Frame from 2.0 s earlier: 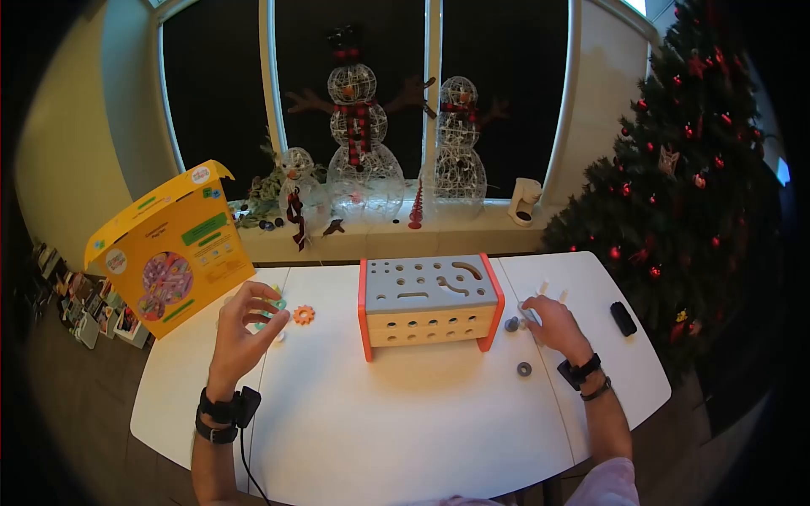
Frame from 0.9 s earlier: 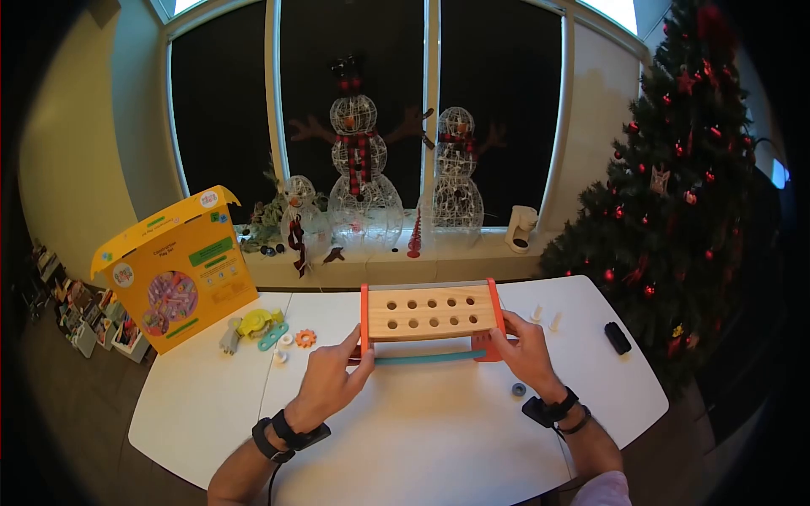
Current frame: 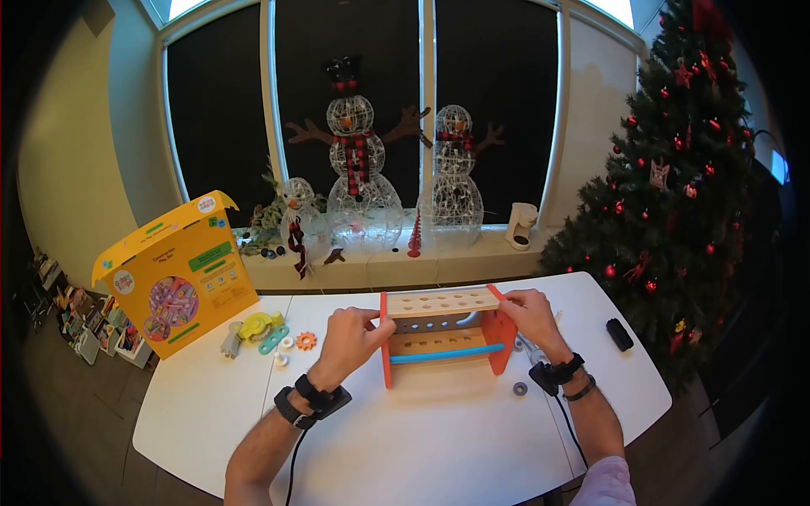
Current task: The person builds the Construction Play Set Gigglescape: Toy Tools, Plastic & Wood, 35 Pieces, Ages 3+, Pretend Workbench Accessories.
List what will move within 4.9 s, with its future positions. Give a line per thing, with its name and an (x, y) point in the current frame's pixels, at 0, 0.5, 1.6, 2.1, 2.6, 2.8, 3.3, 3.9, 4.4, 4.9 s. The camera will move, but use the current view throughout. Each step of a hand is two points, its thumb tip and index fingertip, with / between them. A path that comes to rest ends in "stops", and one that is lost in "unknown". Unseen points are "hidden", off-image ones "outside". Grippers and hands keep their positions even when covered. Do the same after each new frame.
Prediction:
gray toy wrench: (527, 344) (527, 344) (537, 338) (546, 309) (452, 366) (425, 384) (421, 389) (408, 406) (417, 414) (420, 403)
white toy nut: (287, 343) (287, 343) (287, 343) (315, 350) (359, 358) (382, 379) (390, 385) (392, 374) (401, 388) (407, 378)
left hand: (389, 317)/(381, 320) (382, 315)/(378, 315) (279, 346)/(274, 335) (288, 345)/(285, 333) (353, 366)/(366, 342) (372, 387)/(390, 361) (379, 393)/(390, 368) (389, 374)/(389, 378) (324, 344)/(315, 344) (282, 364)/(269, 347)
right hand: (503, 300)/(500, 301) (512, 295)/(511, 304) (544, 324)/(549, 310) (574, 311)/(584, 316) (497, 373)/(518, 374) (471, 390)/(494, 389) (449, 400)/(441, 382) (427, 427)/(412, 411) (436, 428)/(423, 419) (435, 416)/(427, 408)

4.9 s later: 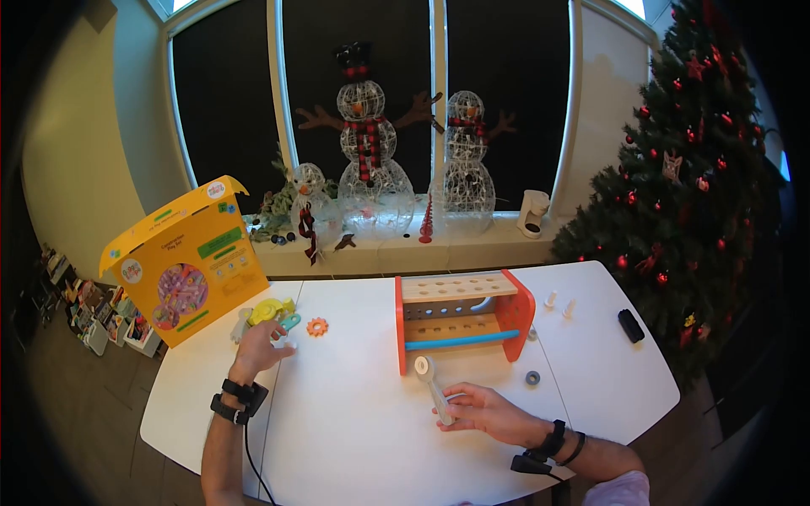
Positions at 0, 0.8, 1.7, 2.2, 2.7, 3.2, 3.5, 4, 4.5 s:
gray toy wrench: (435, 391) (430, 360) (417, 350) (416, 349) (410, 354) stops
white toy nut: (421, 366) (423, 335) (412, 326) hidden hidden hidden hidden hidden hidden
white toy bolt: (290, 345) (362, 328) (390, 322) (390, 322) (392, 321) (391, 321) (391, 325) stops
left hand: (293, 351)/(279, 333) (362, 334)/(360, 325) (391, 327)/(390, 313) (388, 327)/(391, 315) (387, 325)/(393, 314) (387, 321)/(388, 311) (388, 315)/(387, 313) (389, 322)/(388, 313) (387, 321)/(388, 322)
right hand: (449, 404)/(440, 396) (440, 375)/(433, 366) (421, 354)/(415, 349) (419, 354)/(413, 347) (410, 355)/(405, 346) stops

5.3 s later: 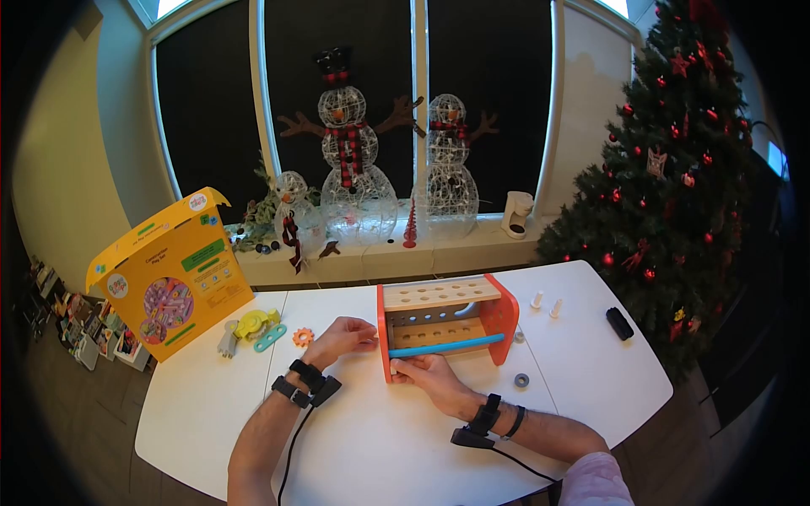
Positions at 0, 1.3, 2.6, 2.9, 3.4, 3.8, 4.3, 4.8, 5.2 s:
gray toy wrench: (392, 364) (392, 365) (392, 365) (392, 365) (393, 365) (394, 365) (408, 386) (401, 406) (401, 391)
left hand: (373, 332)/(374, 329) (373, 330)/(376, 329) (374, 330)/(366, 312) (373, 332)/(362, 311) (375, 332)/(373, 326) (375, 333)/(373, 326) (373, 339)/(372, 322) (366, 337)/(365, 332) (389, 391)/(398, 371)
right hand: (394, 360)/(388, 358) (394, 360)/(388, 359) (394, 360)/(387, 358) (393, 360)/(387, 358) (394, 360)/(387, 359) (394, 360)/(386, 358) (414, 387)/(409, 381) (415, 423)/(402, 413) (411, 413)/(398, 404)

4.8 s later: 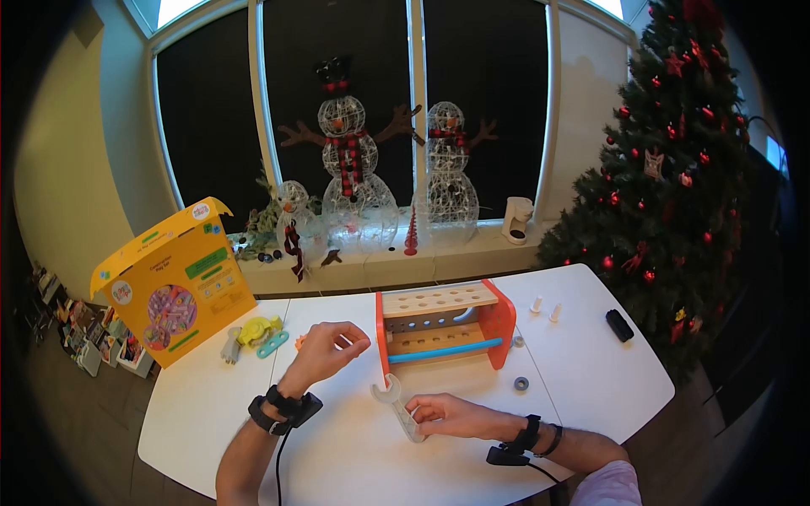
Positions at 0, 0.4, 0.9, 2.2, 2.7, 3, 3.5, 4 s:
gray toy wrench: (401, 410) (401, 395) (414, 379) (420, 382) (436, 387) stops
gray toy nut: (520, 383) (520, 383) (520, 383) (478, 387) (467, 383) (467, 380) (467, 377) (465, 386)
left hand: (366, 343)/(365, 338) (388, 395)/(398, 376) (416, 386)/(412, 380) (414, 389)/(404, 382) (431, 397)/(428, 385) (433, 396)/(430, 384) (436, 396)/(428, 388) (440, 400)/(432, 391)
right hand: (414, 426)/(403, 417) (410, 416)/(398, 408) (445, 412)/(437, 403) (482, 393)/(476, 380) (478, 376)/(462, 366) (480, 372)/(463, 363) (479, 376)/(467, 363) (481, 381)/(473, 366)

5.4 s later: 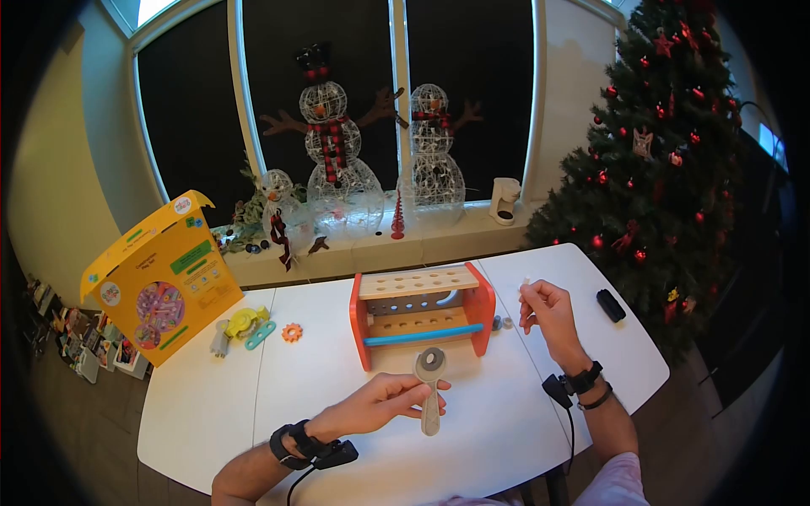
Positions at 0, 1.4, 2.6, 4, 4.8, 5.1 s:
gray toy wrench: (430, 393) (436, 332) (439, 312) stops
gray toy nut: (430, 359) (432, 305) hidden hidden hidden hidden
gray toy bolt: (497, 323) (465, 248) (435, 269) stops
left hand: (426, 386)/(447, 385) (434, 323)/(447, 324) (434, 295)/(445, 295) stops
right hand: (527, 284)/(522, 300) (461, 254)/(457, 236) (435, 269)/(426, 260) (424, 264)/(443, 266) stops

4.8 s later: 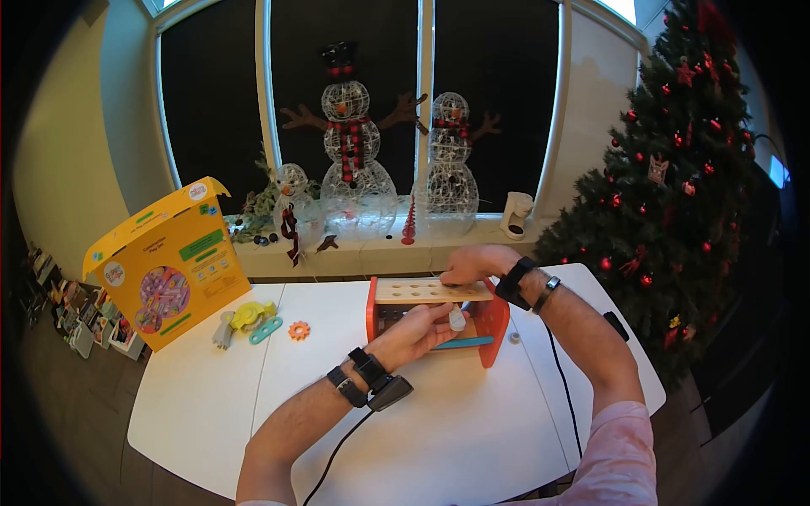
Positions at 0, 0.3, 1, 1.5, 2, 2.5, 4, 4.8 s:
gray toy wrench: (456, 318) (456, 317) (456, 318) (462, 340) (486, 333) (547, 335) (555, 345) (555, 345)
gray toy bolt: (451, 282) (451, 282) (449, 283) (450, 284) (451, 285) (451, 285) (456, 316) (454, 345)
left hand: (449, 300)/(459, 302) (449, 300)/(459, 302) (448, 301)/(459, 303) (458, 331)/(468, 334) (476, 329)/(490, 320) (380, 288)/(388, 284) (369, 365)/(371, 335) (368, 367)/(368, 346)
right hand: (435, 278)/(456, 276) (437, 276)/(457, 278) (438, 280)/(449, 279) (447, 284)/(471, 287) (489, 352)/(482, 345) (546, 348)/(558, 344) (495, 353)/(495, 312) (482, 362)/(483, 316)

